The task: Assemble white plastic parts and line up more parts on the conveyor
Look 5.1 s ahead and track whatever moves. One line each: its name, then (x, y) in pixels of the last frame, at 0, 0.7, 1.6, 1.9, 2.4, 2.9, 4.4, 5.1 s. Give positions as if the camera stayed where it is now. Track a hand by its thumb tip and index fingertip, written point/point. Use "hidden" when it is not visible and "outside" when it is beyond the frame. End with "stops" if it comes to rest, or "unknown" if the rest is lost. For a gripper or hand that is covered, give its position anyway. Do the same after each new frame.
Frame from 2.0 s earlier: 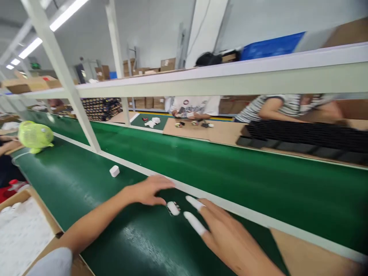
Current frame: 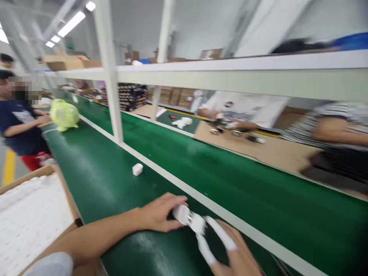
white plastic charger shell: (182, 214) (185, 220) (187, 230) stops
white cap with circuit board: (197, 223) (194, 228) (194, 234) stops
left hand: (187, 230)/(189, 200) (185, 227)/(194, 205) (188, 240)/(193, 220) (188, 238)/(194, 221) (188, 240)/(196, 223) (188, 237)/(196, 224) (187, 244)/(195, 222) (187, 242)/(195, 224)
right hand: (207, 237)/(208, 220) (208, 245)/(200, 229) (208, 251)/(202, 246) (211, 252)/(206, 254) (213, 254)/(206, 256) (212, 255)/(203, 248) (209, 252)/(201, 243) (208, 254)/(209, 263)

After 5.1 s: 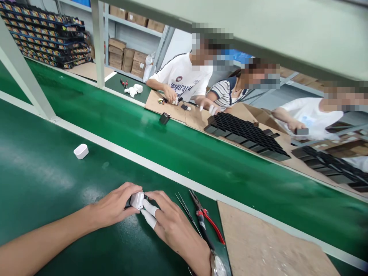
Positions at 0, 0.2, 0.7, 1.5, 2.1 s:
left hand: (135, 207)/(141, 190) (134, 205)/(141, 189) (132, 207)/(143, 182) stops
right hand: (151, 212)/(151, 218) (145, 210)/(141, 208) (140, 207)/(136, 198) (145, 207)/(138, 201) (145, 206)/(136, 200)

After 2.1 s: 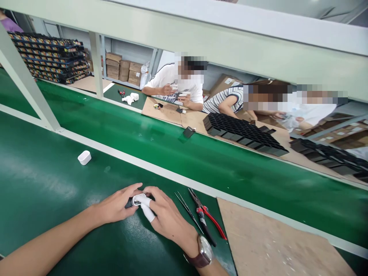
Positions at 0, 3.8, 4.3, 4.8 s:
white plastic charger shell: (139, 200) hidden hidden (256, 184)

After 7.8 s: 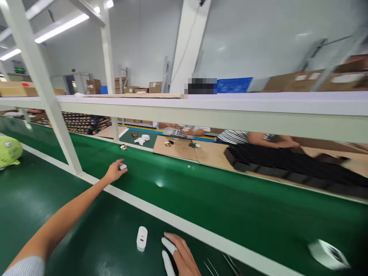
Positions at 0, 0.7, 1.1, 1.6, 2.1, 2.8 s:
white plastic charger shell: (142, 238) (140, 237) (141, 240) (142, 243) (141, 249) (148, 263)
white cap with circuit board: (122, 166) outside outside outside (134, 267) hidden
left hand: (127, 171)/(126, 162) (143, 253)/(148, 223) (143, 251)/(151, 229) (140, 253)/(142, 222) (142, 256)/(145, 228) outside/(150, 238)
right hand: (172, 253)/(163, 239) outside/(162, 258) outside/(164, 254) (164, 267)/(158, 249) (159, 267)/(150, 251) (158, 266)/(153, 251)

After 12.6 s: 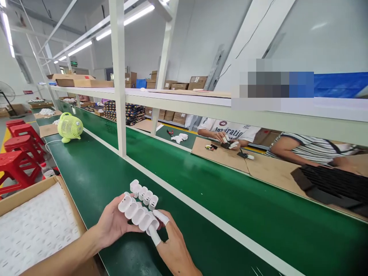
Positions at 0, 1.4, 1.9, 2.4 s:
row of white plastic shells: (138, 214) (125, 192) stops
row of white plastic shells: (144, 194) (131, 184) stops
white foam sheet: (35, 228) (35, 228) (35, 228) outside
left hand: (125, 194)/(135, 196) (123, 201)/(121, 171) (74, 158)/(73, 155) (78, 160)/(76, 156)
right hand: (154, 223)/(152, 212) (129, 200)/(138, 181) (165, 214)/(169, 212) (180, 231)/(178, 220)

